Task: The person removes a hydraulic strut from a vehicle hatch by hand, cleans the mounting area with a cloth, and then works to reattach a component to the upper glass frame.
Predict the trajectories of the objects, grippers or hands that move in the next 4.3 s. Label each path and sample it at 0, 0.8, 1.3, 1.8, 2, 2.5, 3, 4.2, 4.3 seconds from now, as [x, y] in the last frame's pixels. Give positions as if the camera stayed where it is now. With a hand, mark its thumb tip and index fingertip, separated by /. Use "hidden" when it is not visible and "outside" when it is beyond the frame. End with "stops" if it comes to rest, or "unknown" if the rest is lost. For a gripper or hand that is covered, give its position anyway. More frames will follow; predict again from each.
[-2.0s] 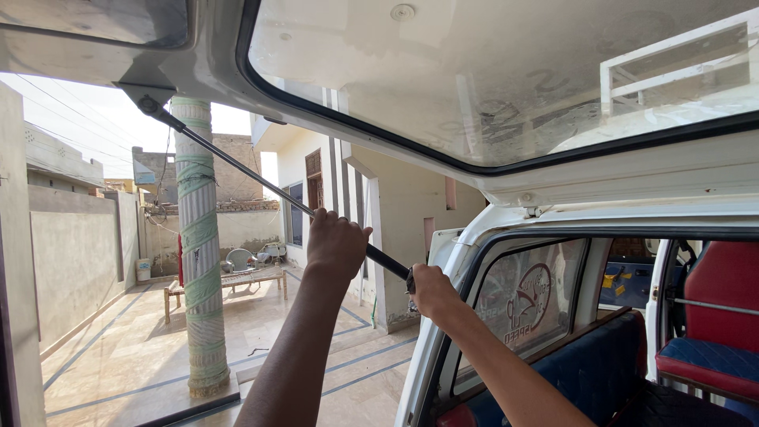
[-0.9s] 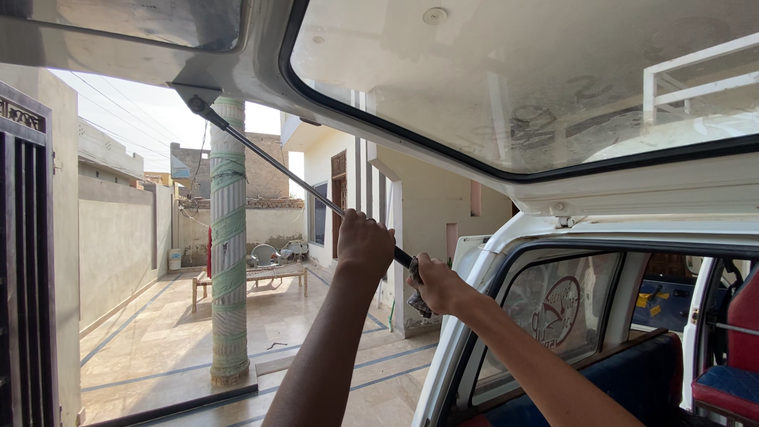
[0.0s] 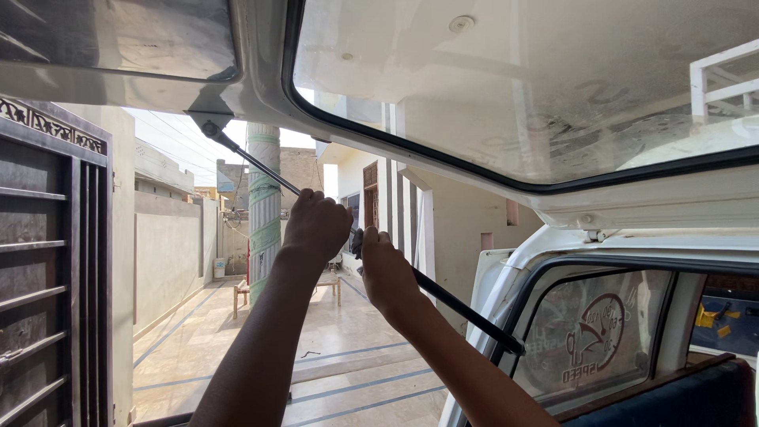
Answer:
grey floral cloth: [357, 243] [281, 185] [262, 190] [291, 201] [324, 213] [381, 238] [556, 288] hidden hidden
left hand: [344, 220]/[334, 229] [259, 157]/[260, 151] [247, 124]/[250, 123] [286, 144]/[273, 158] [314, 170]/[299, 185] [377, 193]/[362, 216] [539, 265]/[531, 282] unknown
right hand: [368, 265]/[372, 247] [289, 198]/[293, 189] [249, 165]/[257, 166] [275, 174]/[285, 171] [310, 211]/[324, 209] [386, 237]/[384, 241] [545, 278]/[545, 285] unknown

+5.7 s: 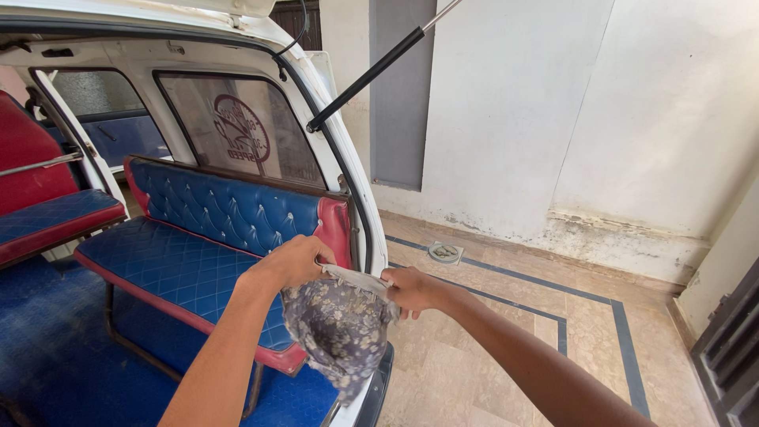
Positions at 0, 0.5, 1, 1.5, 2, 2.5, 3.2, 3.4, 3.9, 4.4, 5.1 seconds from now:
grey floral cloth: [339, 325] [374, 264] [372, 246] [381, 253] [376, 257] [368, 303] [376, 313] [333, 316] [380, 289] [372, 296] [392, 297]
left hand: [328, 277]/[331, 273] [339, 283]/[344, 284] [331, 270]/[341, 246] [337, 255]/[341, 239] [342, 267]/[347, 257] [330, 264]/[330, 263] [344, 278]/[329, 251] [344, 278]/[339, 258] [361, 243]/[357, 227] [340, 287]/[323, 263] [338, 292]/[324, 283]
right hand: [386, 292]/[385, 291] [416, 282]/[407, 283] [417, 273]/[406, 266] [420, 262]/[411, 242] [425, 244]/[417, 227] [412, 282]/[418, 280] [428, 294]/[439, 272] [427, 318]/[418, 311] [405, 288]/[388, 315] [425, 280]/[445, 242] [434, 261]/[430, 254]

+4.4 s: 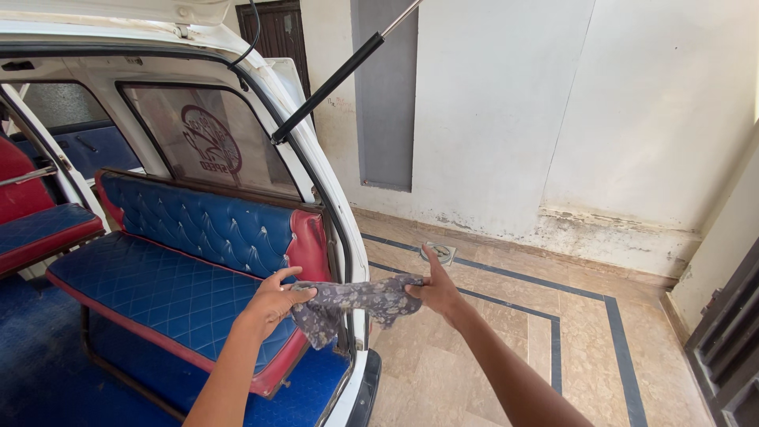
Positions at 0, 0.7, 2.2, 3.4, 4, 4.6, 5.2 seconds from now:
grey floral cloth: [351, 301] [373, 302] [347, 315] [336, 289] [336, 242] [306, 66] outside
left hand: [316, 294]/[301, 269] [317, 298]/[304, 288] [353, 292]/[340, 300] [328, 292]/[322, 269] [324, 237]/[315, 229] [272, 47]/[279, 34] outside
right hand: [405, 284]/[427, 243] [416, 264]/[413, 256] [348, 276]/[350, 280] [353, 277]/[369, 250] [346, 254]/[347, 245] [321, 79]/[334, 75] outside

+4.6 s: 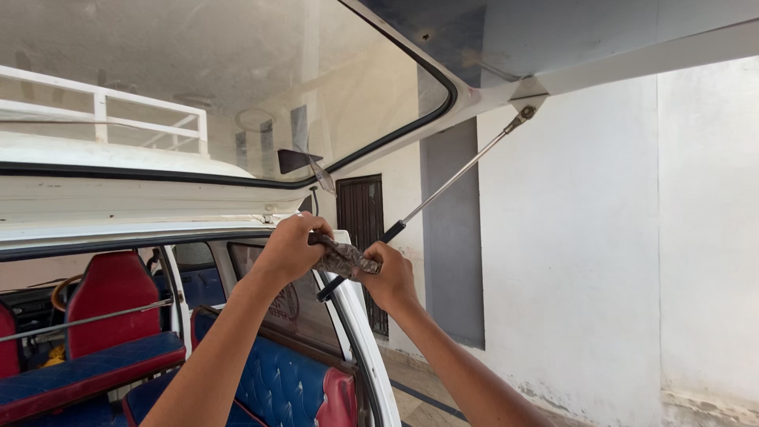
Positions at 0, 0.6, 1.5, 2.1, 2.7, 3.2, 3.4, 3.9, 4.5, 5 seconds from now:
grey floral cloth: [344, 259] [290, 205] [301, 186] [304, 175] [308, 174] [295, 192] [293, 184] [267, 183] [254, 178] [235, 165]
left hand: [320, 249]/[327, 239] [254, 205]/[279, 202] [277, 194]/[288, 183] [280, 178]/[282, 179] [282, 180]/[285, 177] [269, 194]/[279, 189] [270, 183]/[265, 189] [250, 182]/[247, 181] [236, 174]/[233, 177] [216, 165]/[217, 169]
right hand: [355, 267]/[366, 262] [317, 219]/[306, 206] [318, 194]/[311, 181] [321, 183]/[318, 179] [328, 180]/[324, 177] [316, 202]/[309, 192] [311, 186]/[307, 179] [289, 189]/[285, 187] [276, 181]/[272, 179] [260, 176]/[256, 169]

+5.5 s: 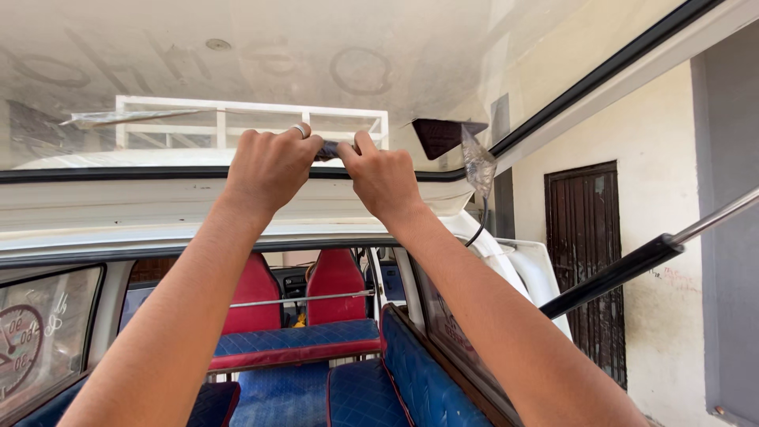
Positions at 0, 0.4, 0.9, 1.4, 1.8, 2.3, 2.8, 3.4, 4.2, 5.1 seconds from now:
grey floral cloth: [330, 149] [328, 162] [296, 167] [283, 142] [268, 171] [243, 149] [243, 171] [209, 170] [149, 168] [86, 154]
left hand: [301, 147]/[302, 152] [304, 167]/[309, 167] [262, 170]/[272, 174] [257, 143]/[252, 147] [246, 171]/[248, 170] [209, 143]/[211, 151] [209, 169]/[215, 174] [174, 170]/[183, 171] [110, 163]/[117, 171] [36, 151]/[49, 153]
right hand: [358, 156]/[350, 152] [359, 167]/[352, 162] [334, 178]/[323, 176] [316, 142]/[313, 141] [307, 177]/[300, 176] [286, 149]/[277, 147] [281, 176]/[275, 178] [256, 177]/[240, 172] [198, 173]/[186, 171] [136, 168]/[125, 165]

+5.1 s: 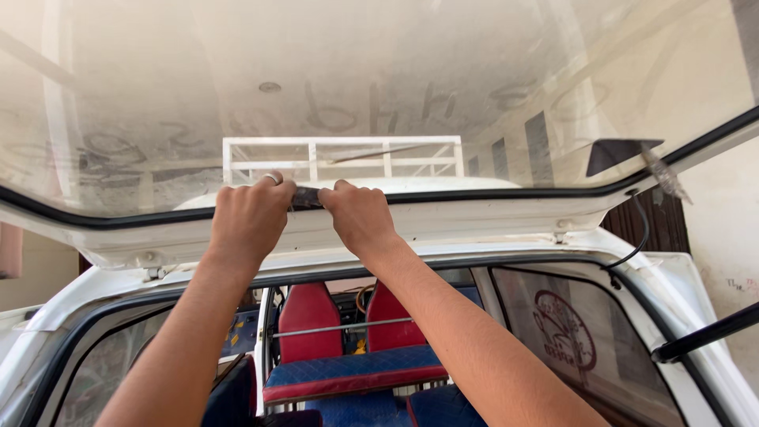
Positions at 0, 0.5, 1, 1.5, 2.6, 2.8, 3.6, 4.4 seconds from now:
grey floral cloth: [306, 198] [297, 211] [309, 199] [291, 193] [275, 186] [274, 205] [257, 207] [237, 178]
left hand: [273, 199]/[279, 200] [271, 215]/[273, 217] [279, 211]/[282, 209] [260, 200]/[259, 200] [246, 193]/[242, 192] [251, 214]/[248, 214] [227, 223]/[229, 218] [206, 190]/[207, 185]
right hand: [340, 208]/[333, 206] [324, 220]/[325, 209] [340, 202]/[329, 202] [320, 196]/[314, 200] [306, 191]/[295, 189] [308, 203]/[297, 204] [290, 213]/[275, 205] [273, 188]/[263, 186]

